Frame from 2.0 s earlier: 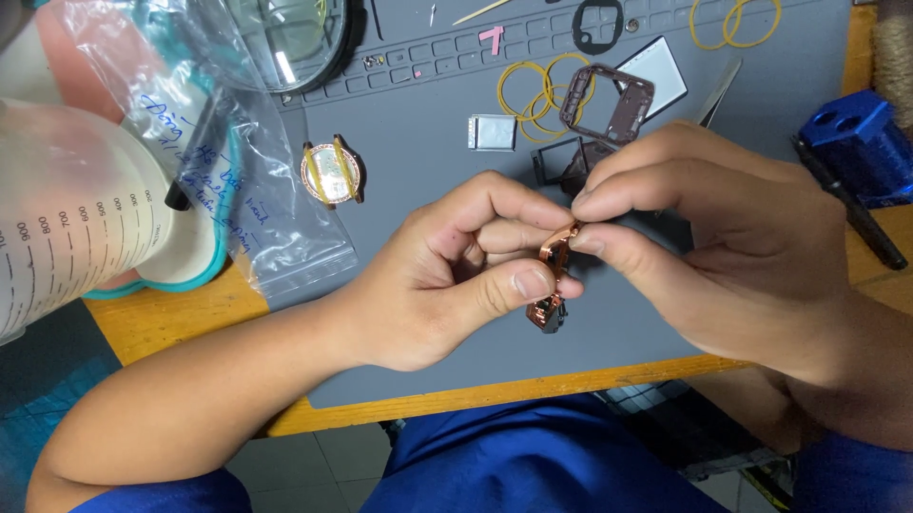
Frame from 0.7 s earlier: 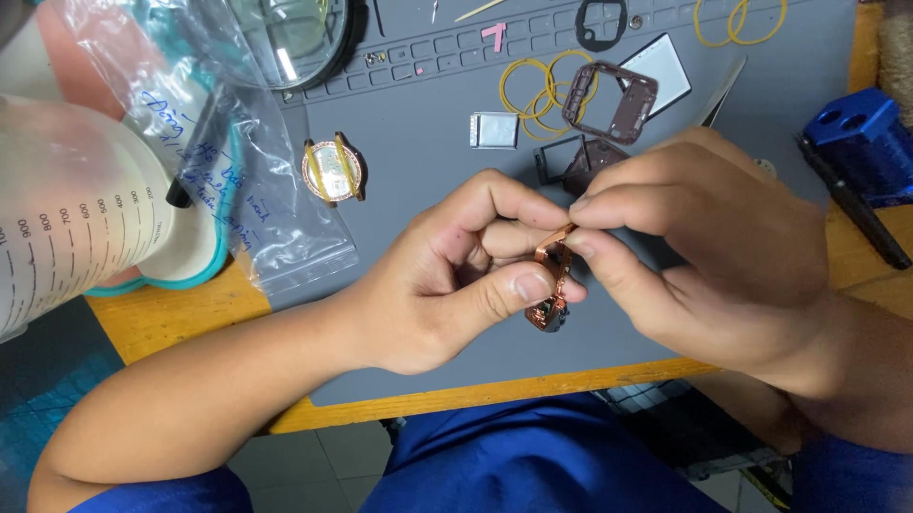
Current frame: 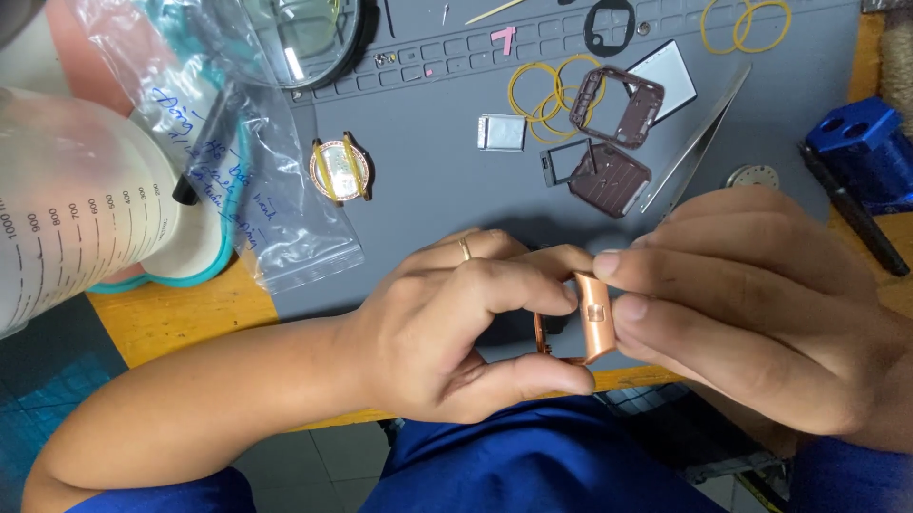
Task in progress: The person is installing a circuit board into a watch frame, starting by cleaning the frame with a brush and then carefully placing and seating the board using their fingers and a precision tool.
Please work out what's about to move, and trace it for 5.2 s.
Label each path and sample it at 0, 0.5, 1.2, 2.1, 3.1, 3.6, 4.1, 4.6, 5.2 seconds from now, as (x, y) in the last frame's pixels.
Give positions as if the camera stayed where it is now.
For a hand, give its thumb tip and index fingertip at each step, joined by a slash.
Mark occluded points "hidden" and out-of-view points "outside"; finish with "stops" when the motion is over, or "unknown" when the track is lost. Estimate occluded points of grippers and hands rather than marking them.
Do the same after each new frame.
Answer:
copper watch frame: (576, 316) (575, 351) (566, 336) (562, 327) (535, 266) (471, 127) (475, 129) (473, 141) (507, 231)
blue circuit board: (564, 317) (564, 317) (564, 317) (564, 317) (564, 317) (545, 264) (525, 272) (526, 298) (521, 267)
left hand: (584, 385)/(559, 299) (591, 422)/(571, 315) (581, 401)/(581, 324) (576, 385)/(585, 316) (515, 240)/(566, 225) (421, 104)/(502, 96) (431, 113)/(515, 100) (421, 104)/(507, 122) (501, 171)/(549, 219)
right hand: (617, 325)/(630, 305) (594, 318)/(626, 303) (594, 324)/(604, 279) (588, 313)/(600, 275) (574, 212)/(580, 213) (565, 276)/(559, 252) (521, 284)/(522, 241) (524, 293)/(520, 271) (545, 280)/(530, 284)

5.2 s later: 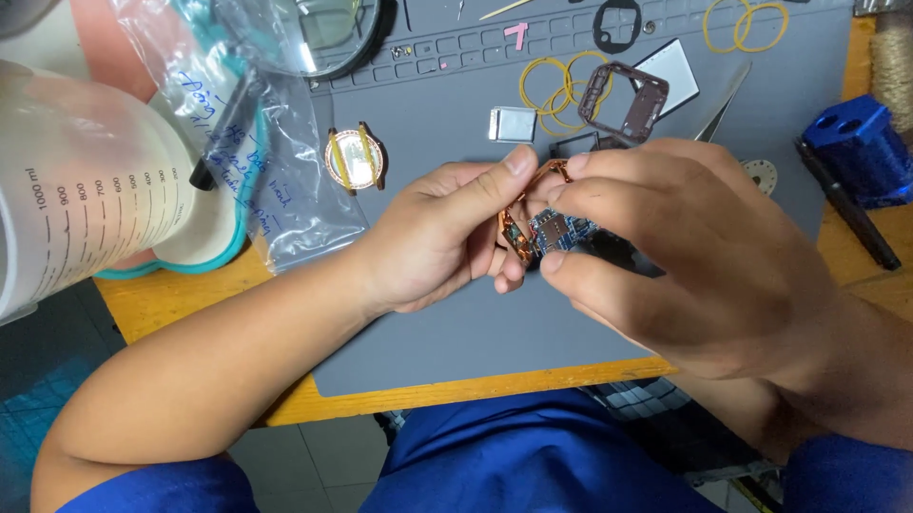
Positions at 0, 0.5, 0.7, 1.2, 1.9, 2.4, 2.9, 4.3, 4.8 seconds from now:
copper watch frame: (528, 217) (528, 231) (527, 232) (526, 232) (532, 228) (540, 223) (541, 223) (549, 214) (547, 215)
blue circuit board: (562, 232) (550, 231) (548, 230) (546, 229) (542, 222) (545, 222) (547, 221) stops
left hand: (524, 158)/(567, 206) (533, 172)/(557, 234) (533, 172)/(567, 228) (532, 168)/(569, 228) (522, 159)/(569, 245) (525, 174)/(572, 249) (521, 176)/(565, 249) (552, 228)/(577, 240) (550, 230)/(568, 251)
right hand: (570, 258)/(556, 261) (573, 268)/(541, 255) (551, 259)/(551, 254) (548, 247)/(548, 248) (552, 245)/(556, 228) (556, 242)/(566, 211) (557, 238)/(569, 195) (597, 253)/(589, 167) (579, 229)/(604, 159)

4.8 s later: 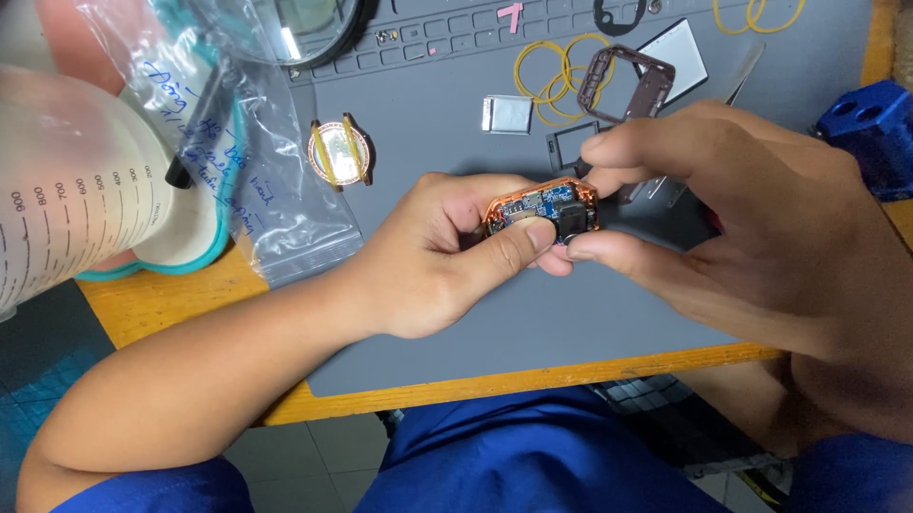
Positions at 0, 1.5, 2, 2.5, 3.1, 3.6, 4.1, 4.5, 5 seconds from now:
copper watch frame: (544, 212) (542, 230) (546, 217) (554, 226) (533, 197) (533, 200) (542, 205) (548, 214) (555, 233)
blue circuit board: (545, 215) (544, 230) (549, 218) (552, 232) (536, 199) (536, 202) (541, 209) (548, 217) (557, 238)
left hand: (546, 229)/(566, 251) (547, 248)/(567, 267) (546, 241)/(588, 234) (549, 243)/(609, 200) (524, 223)/(572, 186) (528, 222)/(565, 201) (542, 236)/(568, 194) (548, 243)/(581, 196) (553, 264)/(571, 215)
right hand: (579, 226)/(606, 150) (559, 278)/(591, 228) (564, 257)/(616, 205) (603, 233)/(620, 262) (612, 242)/(613, 255) (606, 252)/(612, 252) (570, 223)/(620, 215) (587, 217)/(626, 167) (591, 228)/(587, 193)

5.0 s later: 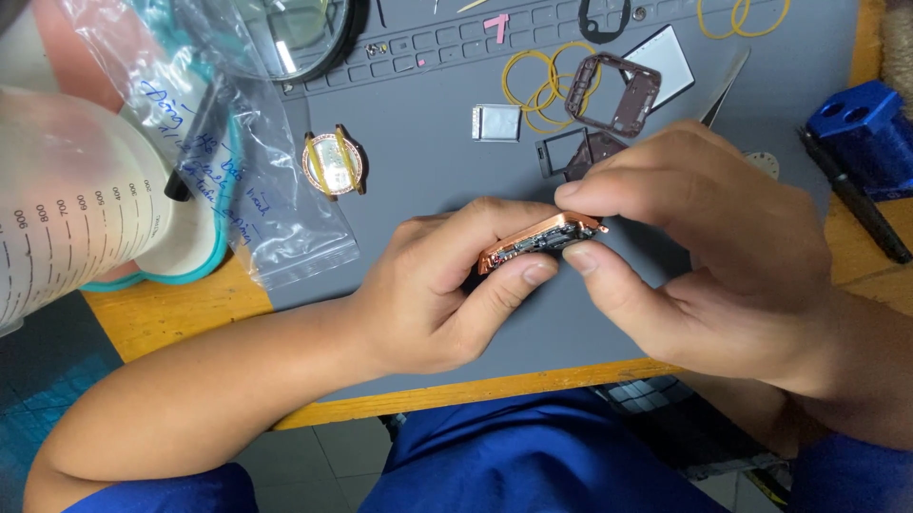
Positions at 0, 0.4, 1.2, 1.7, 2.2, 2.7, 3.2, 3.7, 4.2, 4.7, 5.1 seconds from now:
copper watch frame: (539, 238) (542, 234) (537, 226) (535, 234) (534, 234) (530, 243) (552, 296) (546, 293) (549, 281) (543, 269) (540, 249)
left hand: (537, 268)/(555, 220) (543, 261)/(549, 203) (537, 239)/(555, 203) (533, 245)/(542, 211) (533, 242)/(547, 200) (538, 256)/(542, 220) (525, 307)/(559, 271) (523, 291)/(552, 265) (534, 281)/(556, 259) (527, 276)/(551, 247) (532, 268)/(549, 230)
right hand: (574, 232)/(569, 198) (569, 227)/(566, 206) (565, 235)/(585, 177) (553, 239)/(571, 197) (556, 239)/(569, 203) (555, 246)/(571, 224) (598, 282)/(592, 297) (582, 274)/(576, 286) (562, 277)/(579, 265) (561, 262)/(574, 262) (565, 265)/(578, 239)

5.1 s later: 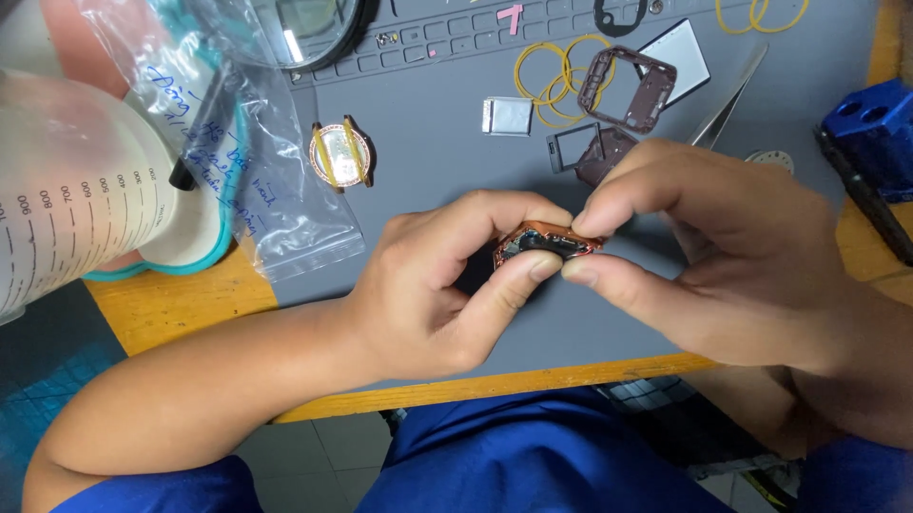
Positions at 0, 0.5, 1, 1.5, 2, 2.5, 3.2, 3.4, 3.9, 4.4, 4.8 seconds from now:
copper watch frame: (546, 242) (549, 248) (547, 251) (550, 248) (548, 251) (562, 260) stops
blue circuit board: (545, 245) (548, 251) (546, 254) (547, 251) (545, 254) (533, 260) (537, 263) stops
left hand: (539, 261)/(556, 222) (545, 260)/(563, 224) (546, 264)/(563, 233) (548, 267)/(567, 225) (545, 267)/(563, 230) (544, 272)/(567, 232) (551, 279)/(574, 242) stops
right hand: (572, 259)/(586, 232) (573, 256)/(592, 239) (570, 266)/(588, 243) (571, 267)/(590, 240) (574, 273)/(585, 251) (577, 272)/(610, 244) (572, 266)/(597, 259) (572, 270)/(597, 253) stops

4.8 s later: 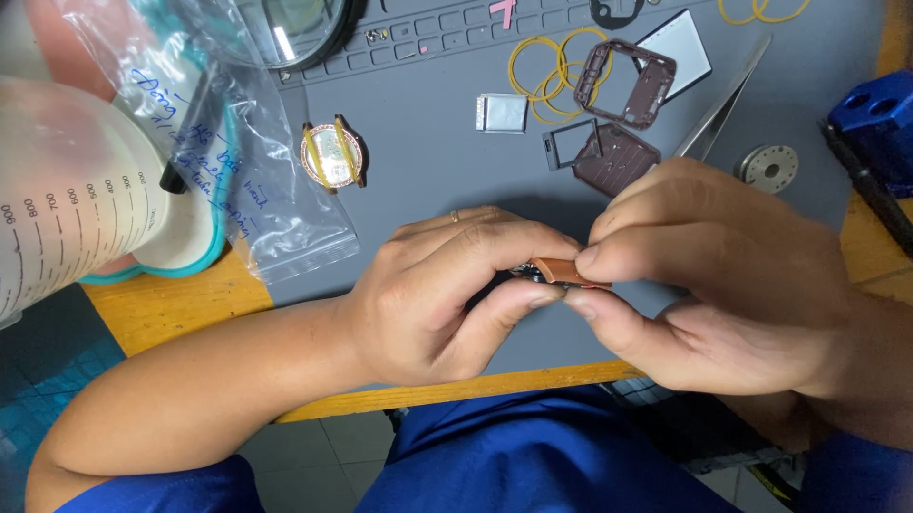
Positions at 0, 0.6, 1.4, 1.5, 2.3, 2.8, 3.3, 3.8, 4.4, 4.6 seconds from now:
copper watch frame: (559, 271) (560, 277) (547, 265) (547, 262) (547, 258) (551, 257) (549, 248) (549, 255) (536, 256) (535, 255)
blue circuit board: (531, 271) (528, 279) (544, 268) (544, 265) (550, 256) (554, 257) (552, 251) (550, 259) (537, 258) (537, 259)
left hand: (543, 288)/(568, 249) (545, 289)/(568, 260) (544, 281)/(559, 238) (546, 279)/(561, 237) (540, 268)/(558, 231) (540, 270)/(565, 226) (539, 254)/(563, 218) (535, 259)/(550, 243) (523, 254)/(512, 235) (522, 249)/(513, 228)
right hand: (569, 280)/(596, 257) (577, 291)/(603, 260) (574, 286)/(601, 247) (577, 284)/(600, 240) (571, 269)/(593, 227) (574, 271)/(598, 226) (577, 255)/(587, 185) (572, 258)/(568, 216) (561, 251)/(555, 223) (563, 250)/(555, 220)

